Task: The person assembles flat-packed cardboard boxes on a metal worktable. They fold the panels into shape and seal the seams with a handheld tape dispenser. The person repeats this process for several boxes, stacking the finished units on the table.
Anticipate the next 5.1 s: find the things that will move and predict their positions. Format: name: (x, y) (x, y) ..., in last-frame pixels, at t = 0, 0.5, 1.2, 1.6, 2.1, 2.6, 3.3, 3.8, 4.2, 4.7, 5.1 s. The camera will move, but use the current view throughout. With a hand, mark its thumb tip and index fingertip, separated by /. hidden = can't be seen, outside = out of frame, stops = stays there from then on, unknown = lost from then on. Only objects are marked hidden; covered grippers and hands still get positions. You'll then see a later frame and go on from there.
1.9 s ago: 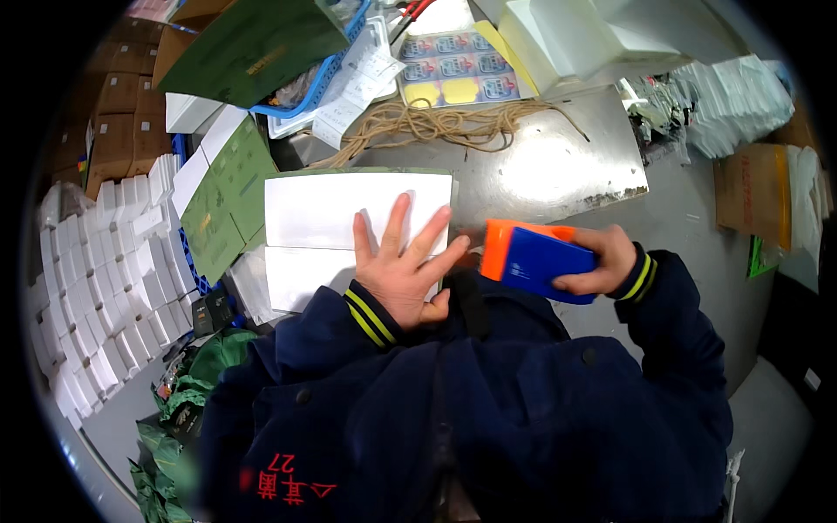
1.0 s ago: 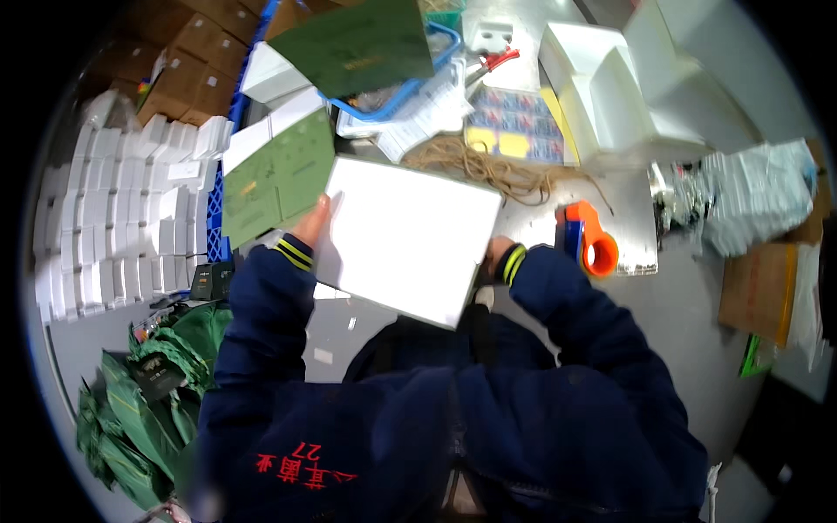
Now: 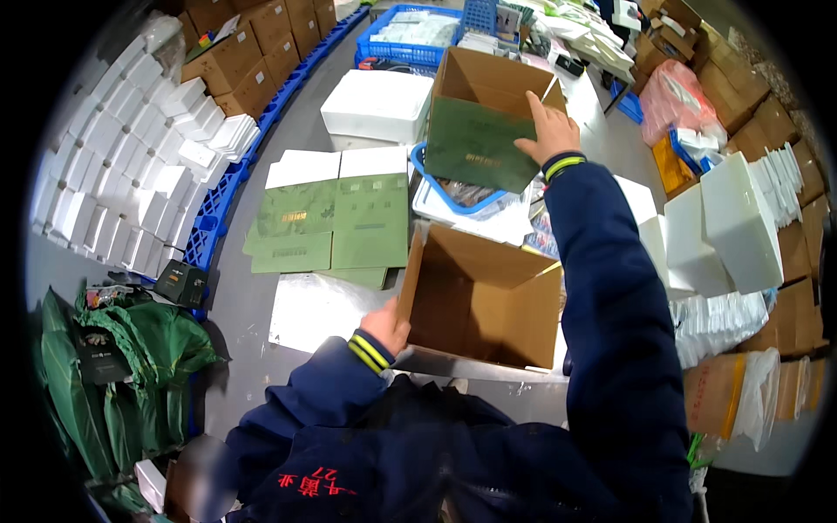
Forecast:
green cardboard box: (481, 298) (492, 229) (441, 63) (418, 79) stops
green cardboard box: (494, 120) (512, 115) (521, 8) (505, 68) (512, 88) stops
green cardboard box: (332, 213) (332, 213) (332, 213) (332, 213) (328, 216) (405, 216) (505, 341) (506, 324) (500, 330) (510, 321) (504, 313)
left hand: (403, 319)/(399, 309) (400, 245)/(410, 226) (337, 307)/(346, 300) (294, 293)/(283, 279) (263, 241)/(256, 242) (315, 208)/(267, 146) (504, 393)/(552, 358) (490, 411)/(463, 402) (503, 351)/(506, 328) (492, 330)/(484, 318) (484, 283)/(476, 249)
right hand: (522, 138)/(528, 99) (529, 185)/(537, 173) (492, 25)/(498, 21) (455, 38)/(453, 28) (386, 235)/(404, 226) (484, 360)/(483, 348) (537, 399)/(532, 343) (579, 303)/(572, 294) (490, 394)/(496, 370) (485, 343)/(495, 315) (605, 376)/(619, 363)

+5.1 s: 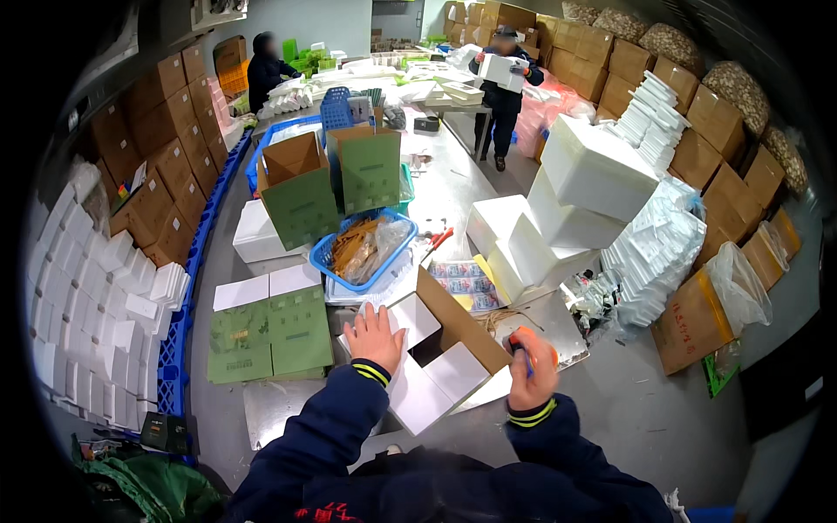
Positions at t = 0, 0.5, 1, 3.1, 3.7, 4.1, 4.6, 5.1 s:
blue and orange tape dispenser: (536, 354) (536, 354) (533, 352) (443, 352) (429, 345) (432, 349) (430, 349) (458, 360)
green cardboard box: (429, 350) (428, 359) (419, 366) (411, 346) (411, 346) (419, 356) (419, 358) (424, 350)
left hand: (399, 332)/(381, 308) (397, 335)/(379, 321) (380, 328)/(373, 315) (362, 284)/(371, 314) (375, 309)/(373, 326) (384, 327)/(383, 331) (374, 333)/(373, 321) (385, 316)/(376, 294)
right hand: (521, 355)/(525, 337) (479, 378)/(471, 374) (523, 373)/(541, 363) (465, 373)/(477, 363) (451, 363)/(463, 356) (451, 368)/(460, 362) (450, 365)/(457, 361) (478, 377)/(486, 372)

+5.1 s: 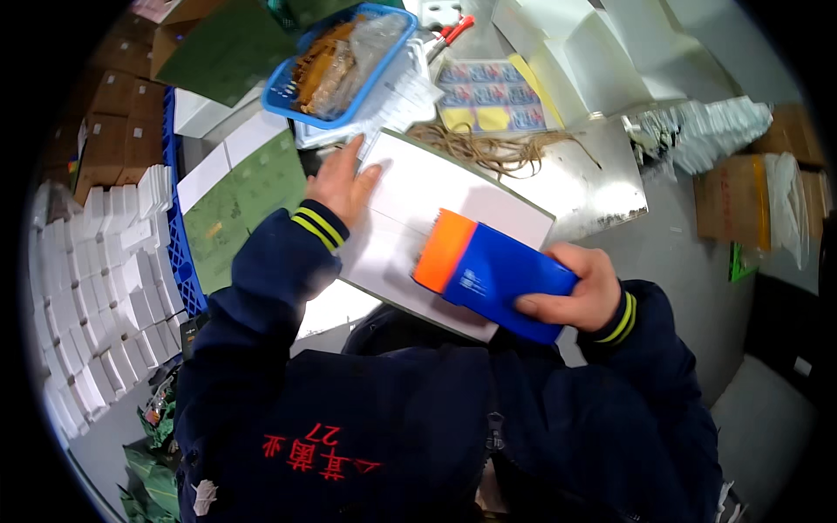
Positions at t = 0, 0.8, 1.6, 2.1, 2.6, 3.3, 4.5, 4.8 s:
blue and orange tape dispenser: (494, 275) (574, 308) (578, 205) stops
green cardboard box: (438, 233) (452, 230) (418, 242) (423, 221) (384, 243) outside (273, 61) (273, 61)
green cardboard box: (238, 194) (238, 194) (238, 194) (238, 194) (238, 194) (283, 188) (252, 287) (383, 252)
left hand: (373, 171)/(356, 138) (496, 305)/(528, 256) (330, 164)/(328, 166) (236, 319)/(300, 273) (357, 306)/(334, 246) (209, 255)/(199, 261) (204, 350)/(210, 355) (284, 348)/(227, 362)
right hand: (526, 310)/(537, 288) (581, 330)/(589, 314) (505, 279)/(491, 280) (522, 245)/(507, 235) (496, 211)/(483, 180) outside (316, 257)/(326, 252) (536, 306)/(533, 272)

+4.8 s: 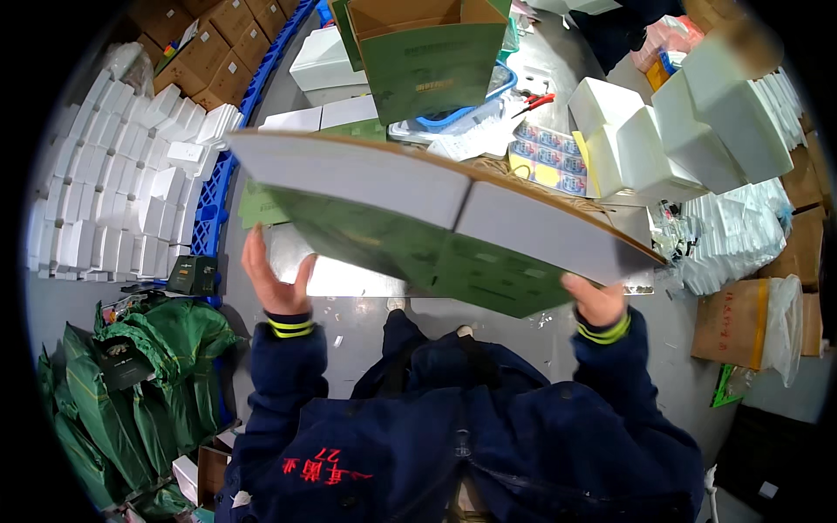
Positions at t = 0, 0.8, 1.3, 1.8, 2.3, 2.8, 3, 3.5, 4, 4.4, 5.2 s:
blue and orange tape dispenser: (594, 261) (594, 261) (594, 261) (594, 261) (594, 261) (594, 261) (594, 261) (602, 262) (555, 252) (546, 266) (517, 235)
green cardboard box: (438, 222) (500, 244) (508, 212) (482, 220) (497, 211) (486, 238) (488, 231) (488, 231) (473, 227) (481, 188) (481, 188)
left hand: (313, 262)/(259, 235) (524, 343)/(571, 293) (510, 330)/(507, 321) (459, 180)/(455, 150) (468, 152)/(475, 130) (450, 163)/(438, 143) (448, 173)/(430, 157) (441, 168)/(424, 147) (460, 182)/(437, 159) (461, 147)/(461, 154) (448, 138)/(440, 147)
right hand: (563, 280)/(565, 251) (588, 323)/(582, 273) (624, 231)/(618, 225) (482, 272)/(487, 241) (475, 236)/(475, 204) (509, 296)/(514, 272) (581, 257)/(578, 250) (616, 281)/(614, 276) (595, 262)/(591, 267) (579, 287)/(579, 283) (539, 265)/(553, 253)

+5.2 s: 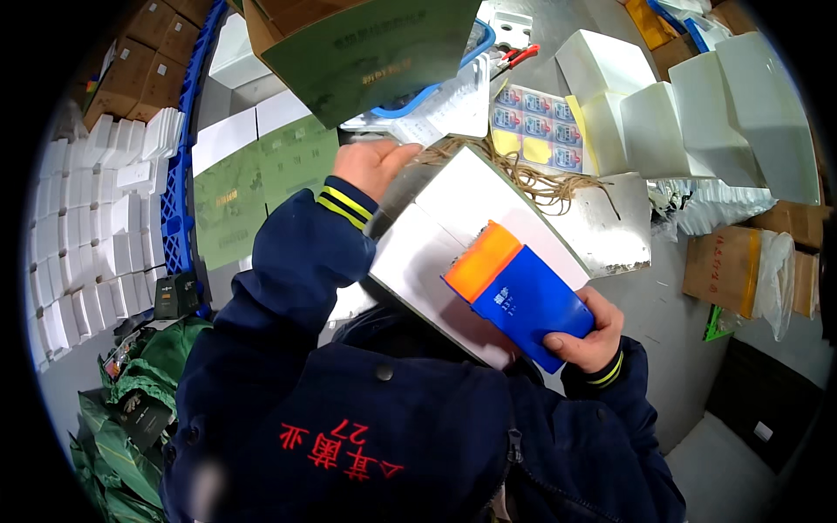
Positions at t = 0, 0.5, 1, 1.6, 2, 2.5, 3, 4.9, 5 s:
blue and orange tape dispenser: (518, 293) (508, 290) (505, 287) (565, 347) (562, 347) (593, 277) (587, 259) stops
green cardboard box: (468, 255) (468, 249) (510, 252) (536, 286) (540, 283) (521, 274) (471, 259) (194, 23) (189, 26)
left hand: (417, 152)/(408, 159) (425, 191)/(416, 189) (439, 270)/(472, 191) (446, 282)/(471, 188) (516, 343)/(561, 293) (528, 348)/(525, 334) (409, 171)/(388, 170) (188, 38)/(212, 39) (177, 42)/(207, 46)
right hand: (543, 340)/(558, 313) (533, 337)/(548, 309) (530, 326)/(543, 311) (581, 379)/(590, 360) (577, 377)/(584, 359) (578, 291)/(591, 295) (515, 293)/(502, 292) (332, 196)/(328, 187) (346, 199)/(343, 184)

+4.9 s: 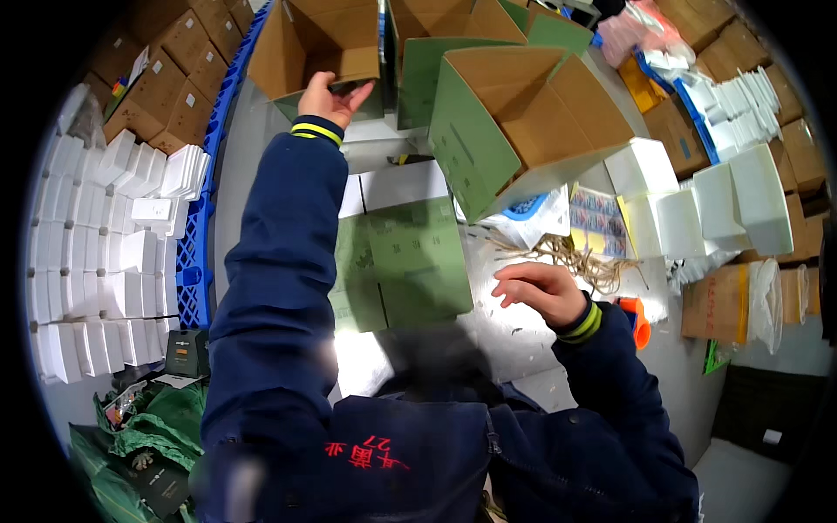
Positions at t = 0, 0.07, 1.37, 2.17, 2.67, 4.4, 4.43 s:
green cardboard box: (392, 251) (392, 251) (415, 334) (646, 391) (651, 398) (589, 351) (592, 347)
left hand: (321, 71)/(333, 84) (313, 70)/(328, 91) (301, 363)/(287, 354) (614, 395)/(638, 359) (598, 444)/(595, 430) (563, 305)/(533, 276) (566, 302)/(536, 273)
right hand: (502, 287)/(490, 278) (489, 287)/(481, 273) (533, 371)/(522, 353) (625, 413)/(612, 370) (665, 356)/(660, 350) (640, 331)/(647, 323) (631, 332)/(640, 325)

